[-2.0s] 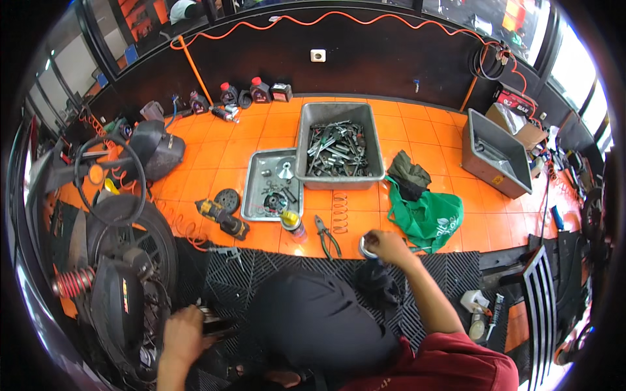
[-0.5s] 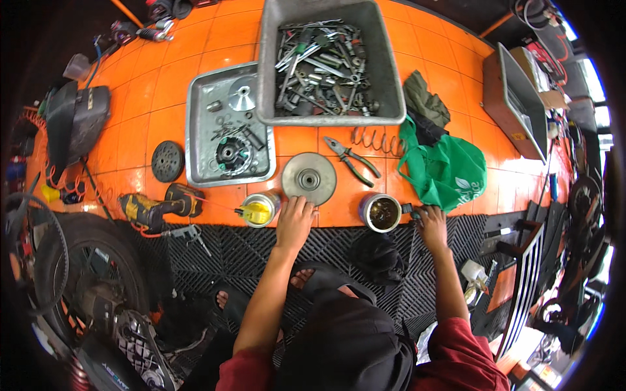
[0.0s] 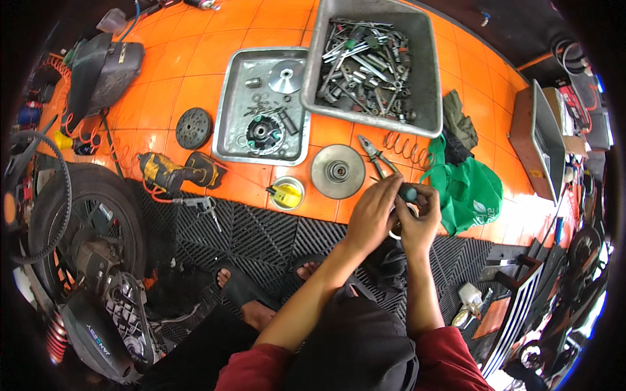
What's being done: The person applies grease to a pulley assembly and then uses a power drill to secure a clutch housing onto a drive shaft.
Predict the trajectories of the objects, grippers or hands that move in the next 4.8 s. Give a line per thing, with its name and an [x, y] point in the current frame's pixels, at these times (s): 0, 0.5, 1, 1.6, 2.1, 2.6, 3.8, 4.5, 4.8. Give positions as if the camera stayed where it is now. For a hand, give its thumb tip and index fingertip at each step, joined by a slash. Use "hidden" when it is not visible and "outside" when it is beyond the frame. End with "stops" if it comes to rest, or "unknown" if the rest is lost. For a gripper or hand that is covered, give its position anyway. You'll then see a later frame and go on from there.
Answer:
green-handled screwdriver: [407, 193] [379, 198] [374, 190] [374, 188] [317, 159] [324, 170] [325, 166] [389, 221] [368, 203]
combination pliers: [376, 156] [376, 156] [403, 164] [446, 198] [436, 203] [377, 166] [376, 160] [460, 207] [450, 209]
left hand: [395, 209]/[400, 176] [372, 205]/[373, 185] [371, 195]/[366, 176] [377, 190]/[369, 174] [331, 160]/[324, 152] [335, 172]/[325, 163] [334, 169]/[324, 159] [377, 219]/[389, 202] [366, 204]/[368, 189]
right hand: [396, 199]/[412, 188] [397, 196]/[405, 173] [414, 198]/[428, 176] [409, 232]/[431, 210] [410, 235]/[424, 213] [378, 219]/[400, 166] [364, 206]/[394, 150] [435, 231]/[449, 213] [427, 237]/[441, 217]

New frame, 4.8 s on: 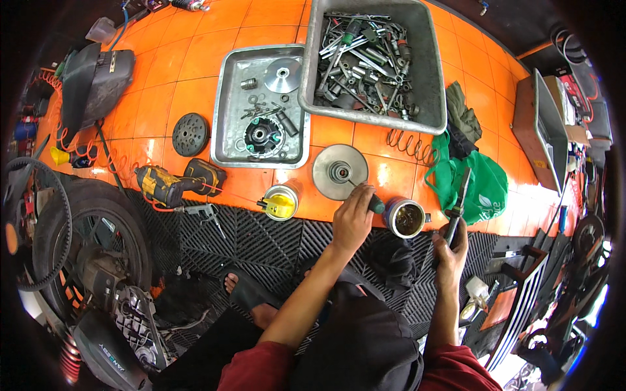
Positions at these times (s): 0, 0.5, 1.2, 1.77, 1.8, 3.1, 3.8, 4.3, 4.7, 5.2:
metal pulley with shaft: [340, 172] [340, 172] [340, 172] [340, 172] [340, 172] [340, 172] [337, 175] [369, 215] [269, 290] [201, 303]
green-handled screwdriver: [373, 202] [363, 184] [367, 163] [351, 151] [351, 151] [375, 187] [404, 172] stops
combination pliers: [458, 208] [473, 217] [446, 189] [431, 194] [430, 192] [417, 167] stops
left hand: [371, 204]/[373, 189] [368, 185]/[362, 173] [373, 170]/[368, 154] [352, 162]/[352, 148] [352, 163]/[353, 149] [371, 207]/[362, 190] [319, 321]/[337, 312] [318, 228]/[352, 222] [221, 279]/[279, 243] [162, 323]/[178, 279]
right hand: [435, 237]/[448, 215] [410, 226]/[450, 185] [420, 221]/[434, 197] [415, 226]/[425, 202] [414, 225]/[424, 201] [389, 194]/[383, 176] [364, 170]/[370, 152] [409, 210]/[417, 182] [339, 273]/[318, 240] [288, 263]/[285, 250]

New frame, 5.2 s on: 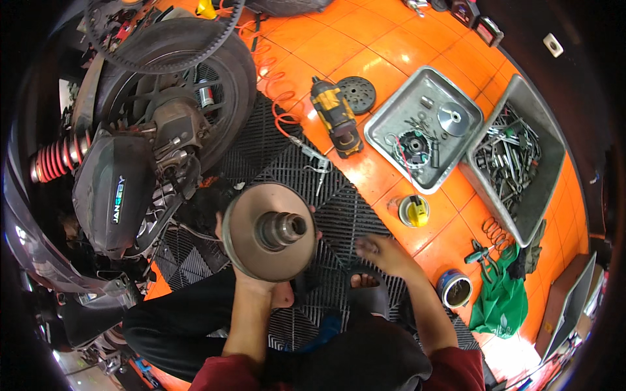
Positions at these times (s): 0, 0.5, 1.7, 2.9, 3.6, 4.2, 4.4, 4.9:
metal pulley with shaft: [271, 232] [248, 231] [224, 343] [244, 337] [230, 325] [220, 321] [223, 328] [221, 321]
air blow gun with coiled hose: [314, 157] [308, 146] [231, 197] [220, 184] [224, 195] [240, 204] [210, 244] [235, 247]
left hand: [212, 217]/[271, 194] [212, 232]/[243, 209] [212, 275]/[246, 251] [224, 276]/[264, 244] [209, 277]/[244, 239] [199, 278]/[230, 242] [202, 283]/[237, 243] [193, 282]/[227, 243]
right hand: [356, 257]/[357, 245] [319, 162]/[316, 144] [248, 243]/[264, 177] [233, 224]/[249, 178] [238, 241]/[256, 198] [247, 248]/[267, 203] [217, 281]/[232, 232] [226, 281]/[255, 226]

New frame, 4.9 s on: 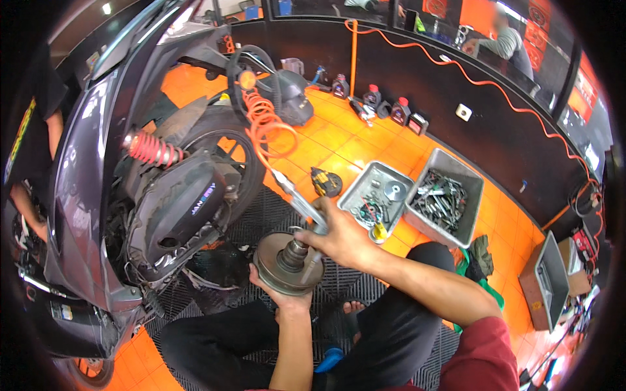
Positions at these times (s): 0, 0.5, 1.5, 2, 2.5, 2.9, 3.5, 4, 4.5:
metal pulley with shaft: [289, 263] [277, 262] [397, 263] stops
air blow gun with coiled hose: [306, 210] [323, 219] [309, 264] stops
large coil spring: hidden [457, 246] [447, 258] [464, 249] [416, 247] [407, 259] stops
small dark spring seat collar: hidden hidden [446, 285] [446, 285] [446, 285] [446, 285] [455, 296] [417, 241] [414, 245]
left hand: [250, 264]/[278, 238] [247, 260]/[273, 231] [380, 250]/[386, 257] [380, 271]/[375, 269] [377, 277]/[376, 276] [372, 280]/[372, 280] [383, 271]/[381, 267] [412, 253]/[409, 243] [410, 258]/[405, 250]
right hand: [299, 229]/[314, 204] [319, 232]/[321, 218] [457, 269]/[461, 274] [460, 265]/[468, 264] [409, 266]/[419, 262] [401, 276]/[408, 264] [460, 306]/[462, 300] [415, 255]/[418, 242] [418, 249]/[419, 246]

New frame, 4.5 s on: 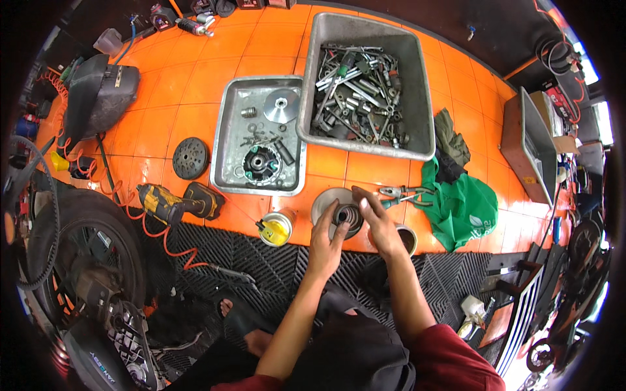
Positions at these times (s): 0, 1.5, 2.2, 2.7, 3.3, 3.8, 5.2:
large coil spring: [343, 216] [357, 221] [351, 221] [354, 220] [333, 214] hidden hidden
small dark spring seat collar: [346, 216] [341, 227] [330, 224] [343, 220] hidden hidden hidden
perforated dark clutch bell: [191, 158] [189, 156] [192, 117] stops
grey clutch shoe plate: hidden hidden [196, 159] [194, 151] [359, 225] [348, 220] [354, 229]
left hand: [350, 223]/[339, 204] [362, 236]/[351, 217] [356, 235]/[343, 214] [362, 233]/[350, 210] [316, 221]/[324, 207] [331, 201]/[335, 195] [347, 203]/[339, 199]
right hand: [357, 206]/[356, 191] [207, 170]/[181, 144] [192, 143]/[187, 119] [208, 177]/[201, 149] [361, 258]/[366, 194] [344, 250]/[360, 193] [281, 176]/[249, 154]

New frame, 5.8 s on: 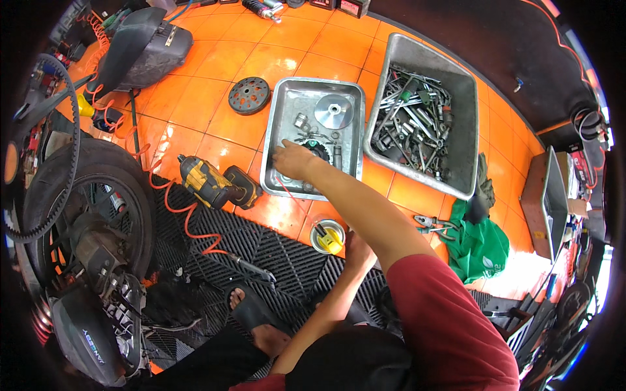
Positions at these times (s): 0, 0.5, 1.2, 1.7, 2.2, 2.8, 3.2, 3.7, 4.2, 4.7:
grey clutch shoe plate: [396, 237] [401, 228] [389, 253] stops
large flat clutch nut: hidden [275, 157] [377, 258] [528, 318] [502, 376] outside hidden hidden hidden hidden
left hand: [371, 229]/[373, 225] [378, 235]/[373, 227] [381, 261]/[381, 241] unknown
right hand: [281, 170]/[283, 169] [278, 168]/[275, 163] [393, 267]/[393, 252] [494, 348]/[546, 309] [494, 378]/[515, 362] outside/[489, 389] outside/[486, 390] [468, 385]/[485, 373] [471, 386]/[489, 373] [477, 390]/[492, 380]

